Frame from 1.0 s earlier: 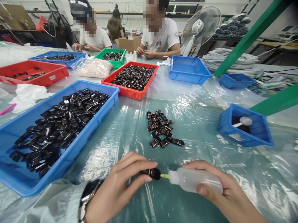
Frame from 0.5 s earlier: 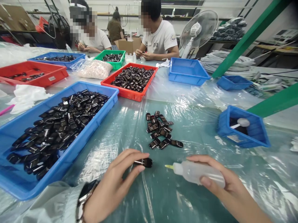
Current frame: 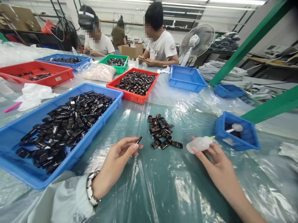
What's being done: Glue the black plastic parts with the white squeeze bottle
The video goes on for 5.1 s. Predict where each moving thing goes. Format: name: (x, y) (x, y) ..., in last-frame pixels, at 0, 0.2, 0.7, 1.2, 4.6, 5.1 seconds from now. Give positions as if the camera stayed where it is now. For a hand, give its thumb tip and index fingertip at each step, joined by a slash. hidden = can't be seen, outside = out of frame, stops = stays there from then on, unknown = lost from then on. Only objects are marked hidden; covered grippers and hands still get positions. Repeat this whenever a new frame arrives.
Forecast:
black plastic part: (138, 141) (140, 146) (143, 152) (148, 163) hidden hidden
left hand: (138, 143)/(140, 139) (142, 148)/(144, 144) (145, 155)/(147, 149) (147, 164)/(152, 158) unknown
right hand: (195, 147)/(199, 140) (192, 157)/(193, 154) (162, 146)/(158, 149) (159, 158)/(158, 166) outside outside

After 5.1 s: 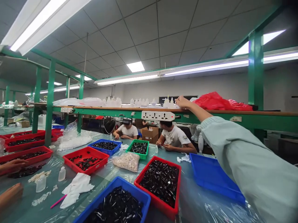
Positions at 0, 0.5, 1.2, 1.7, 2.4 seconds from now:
small white rounded case: hidden (178, 101) (216, 167) outside hidden
right hand: (171, 102)/(172, 99) (173, 96)/(173, 94) (204, 136)/(198, 138) outside unknown

